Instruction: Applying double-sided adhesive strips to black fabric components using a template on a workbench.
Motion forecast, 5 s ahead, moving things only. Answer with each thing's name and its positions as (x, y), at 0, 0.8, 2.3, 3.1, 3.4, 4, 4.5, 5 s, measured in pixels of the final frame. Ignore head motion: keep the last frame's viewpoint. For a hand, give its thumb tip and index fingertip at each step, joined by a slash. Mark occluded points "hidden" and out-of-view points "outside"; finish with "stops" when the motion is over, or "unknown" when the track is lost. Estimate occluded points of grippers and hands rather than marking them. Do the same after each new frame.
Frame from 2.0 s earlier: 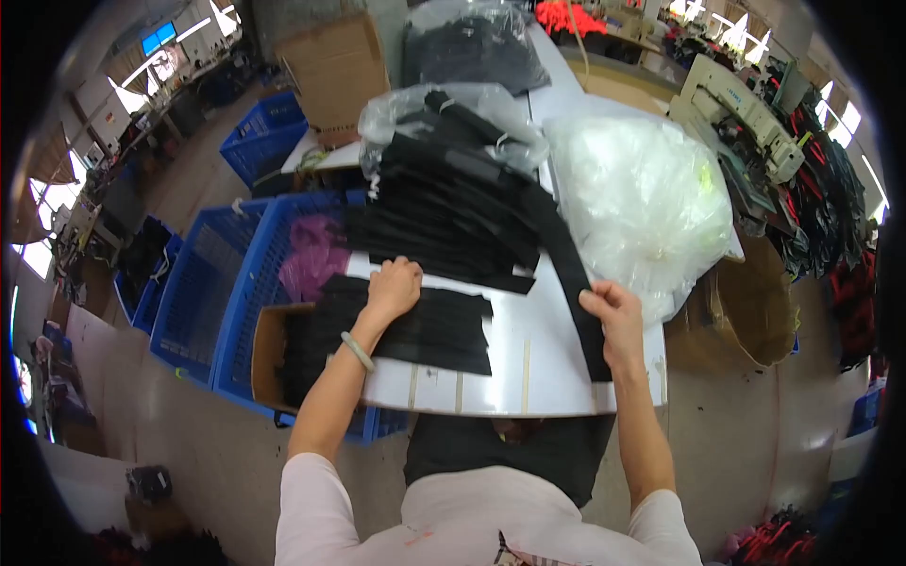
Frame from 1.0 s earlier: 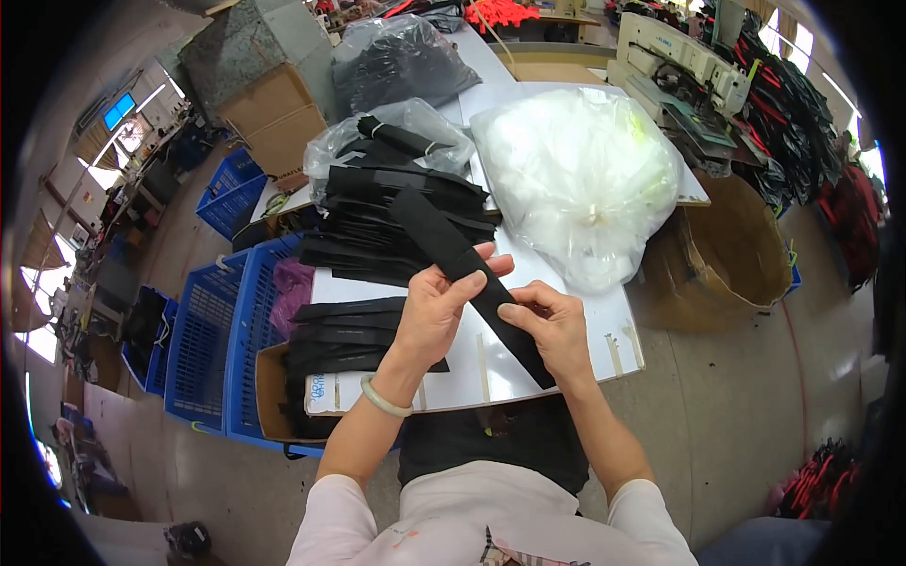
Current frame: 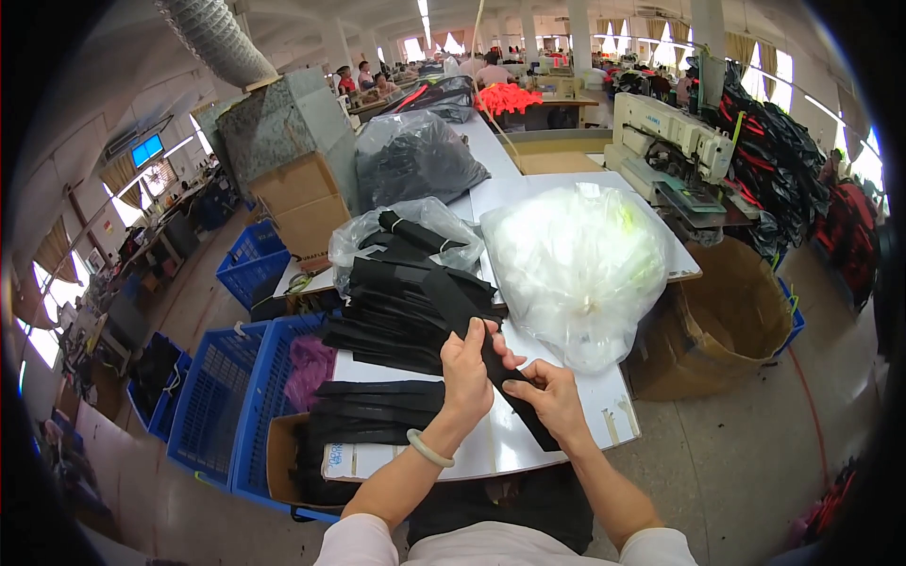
black fabric strip: (484, 347) (468, 359) (502, 384) (481, 399) (467, 404) (462, 411) stops
translucent adhesive strip: hidden hidden (555, 407) (514, 404) (511, 414) (504, 440) (502, 432) (487, 434)
left hand: (476, 317)/(494, 331) (459, 334)/(469, 332) (533, 394)/(538, 385) (522, 402)/(520, 402) (445, 346)/(460, 371) (428, 362)/(457, 384) (439, 363)/(464, 386) (437, 366)/(457, 385)
right hand: (507, 388)/(517, 391) (493, 391)/(508, 370) (566, 390)/(564, 397) (516, 416)/(524, 413) (526, 423)/(536, 420) (505, 446)/(524, 441) (503, 440)/(517, 436) (496, 439)/(491, 431)

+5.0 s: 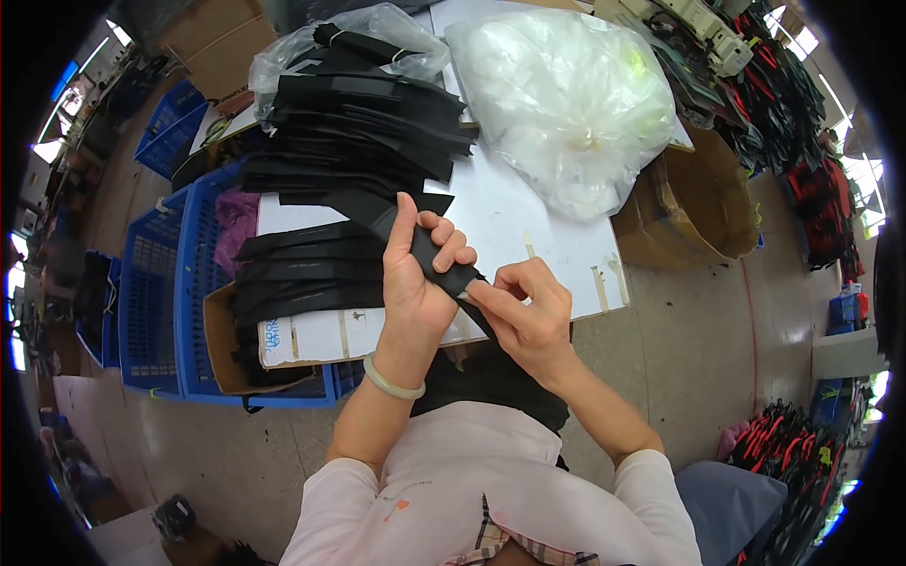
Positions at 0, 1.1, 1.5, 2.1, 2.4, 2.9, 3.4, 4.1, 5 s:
black fabric strip: (425, 255) (409, 267) (411, 263) (430, 264) (421, 252) (472, 291) (505, 292) (508, 309) (500, 311)
left hand: (394, 196)/(422, 223) (354, 223)/(404, 245) (350, 210)/(395, 234) (371, 200)/(410, 224) (405, 210)/(436, 246) (495, 288)/(521, 305) (510, 372)/(511, 340) (508, 348)/(528, 311) (513, 345)/(532, 308)
right hand: (478, 300)/(474, 289) (458, 294)/(462, 281) (462, 292)/(471, 289) (465, 328)/(464, 294) (479, 328)/(480, 299) (493, 355)/(502, 330) (539, 292)/(537, 282) (560, 325)/(563, 303) (560, 323)/(564, 303)

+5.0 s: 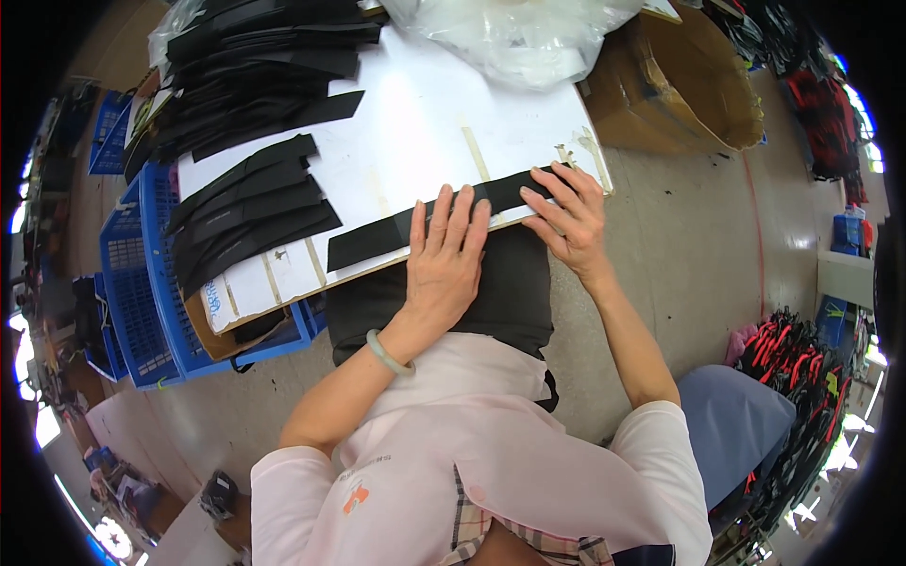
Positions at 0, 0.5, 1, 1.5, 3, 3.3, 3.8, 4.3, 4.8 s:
black fabric strip: (449, 214) (442, 215) (448, 213) (446, 216) (459, 215) (457, 215) (469, 233) (249, 177) (250, 182)
right hand: (529, 220)/(529, 195) (530, 220)/(531, 194) (530, 221)/(530, 193) (528, 214)/(529, 189) (349, 246)/(354, 235) (336, 253)/(344, 247) (577, 163)/(575, 160) (339, 127)/(337, 123) (291, 129)/(298, 130)

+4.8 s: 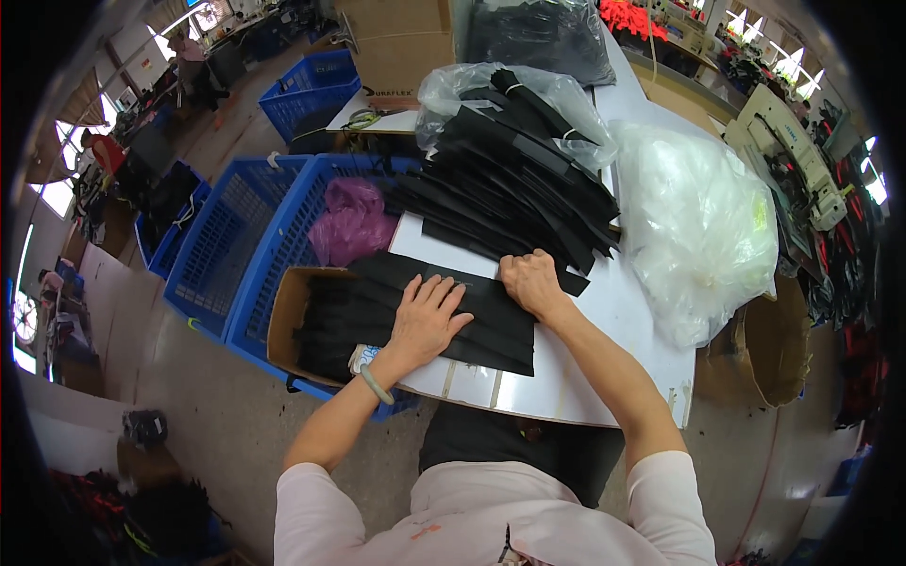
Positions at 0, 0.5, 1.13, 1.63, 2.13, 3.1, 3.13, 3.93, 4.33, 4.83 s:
black fabric strip: (503, 253) (516, 291) (553, 306) (577, 295) (577, 336) (586, 331) (593, 330) (572, 350) (552, 353) (556, 351)
translucent adhesive strip: hidden hidden hidden hidden hidden (677, 336) (672, 351) (601, 368) (588, 400) (590, 394)
left hand: (467, 317)/(462, 287) (515, 293)/(524, 291) (575, 296)/(581, 303) (593, 282)/(606, 296) (584, 316)/(582, 352) (604, 340)/(609, 336) (614, 345)/(620, 331) (602, 349)/(596, 358) (534, 284)/(551, 322) (536, 292)/(558, 333)
right hand: (510, 269)/(515, 274) (563, 320)/(582, 307) (586, 363)/(590, 361) (599, 361)/(618, 341) (592, 390)/(601, 382) (700, 316)/(697, 317) (686, 325)/(686, 324) (595, 380)/(606, 379) (589, 412)/(603, 410) (587, 395)/(605, 401)

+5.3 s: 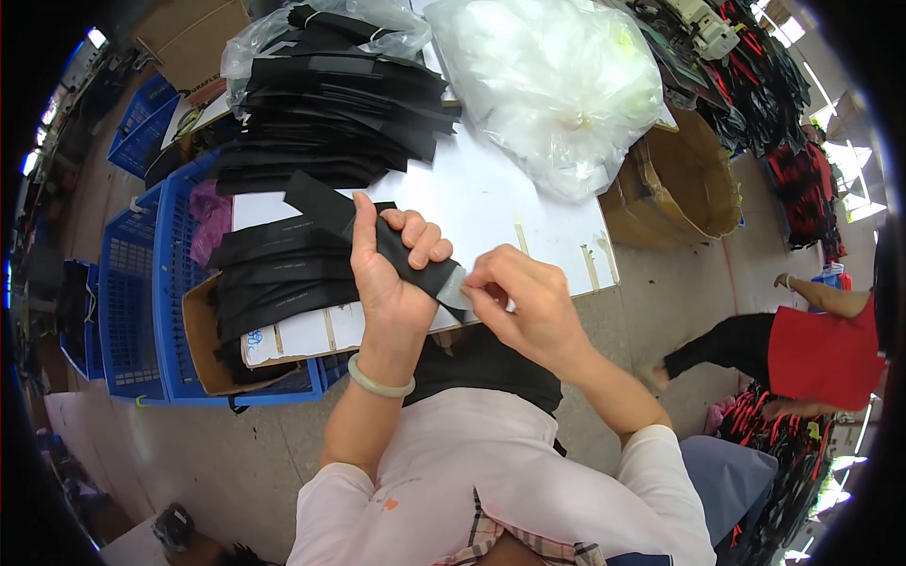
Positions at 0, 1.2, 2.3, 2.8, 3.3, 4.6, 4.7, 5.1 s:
black fabric strip: (399, 253) (388, 248) (390, 242) (428, 274) (422, 231) (486, 287) stops
translucent adhesive strip: (456, 287) (430, 283) hidden hidden hidden hidden hidden hidden
left hand: (345, 196)/(385, 228) (358, 203)/(390, 230) (355, 195)/(388, 220) (512, 299)/(478, 284) (431, 205)/(492, 221) (477, 337)/(493, 287) (489, 335)/(503, 286) (498, 328)/(516, 286)
right hand: (473, 291)/(480, 286) (445, 286)/(452, 283) (428, 323)/(432, 278) (461, 326)/(466, 308) (507, 301)/(510, 284) (540, 311)/(539, 282) (541, 311)/(540, 283) unknown

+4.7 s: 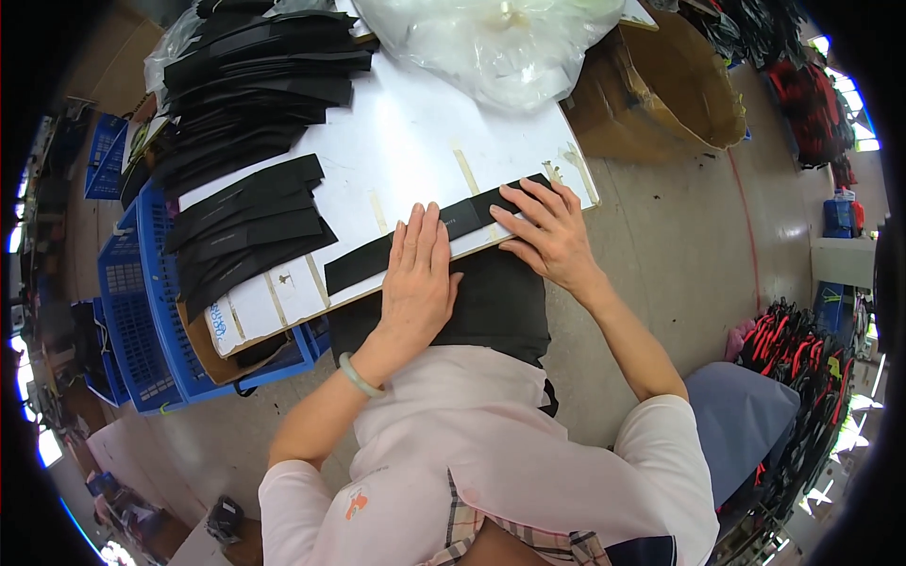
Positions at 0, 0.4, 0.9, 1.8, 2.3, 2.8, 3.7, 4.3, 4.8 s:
black fabric strip: (440, 226) (444, 230) (443, 231) (437, 235) (443, 234) (442, 237) (451, 227) (362, 256) (230, 199)
left hand: (453, 279)/(454, 224) (462, 271)/(470, 221) (464, 270)/(478, 221) (467, 262)/(477, 220) (473, 269)/(481, 233) (485, 260)/(489, 219) (474, 263)/(482, 220) (389, 268)/(389, 237) (259, 235)/(253, 216)

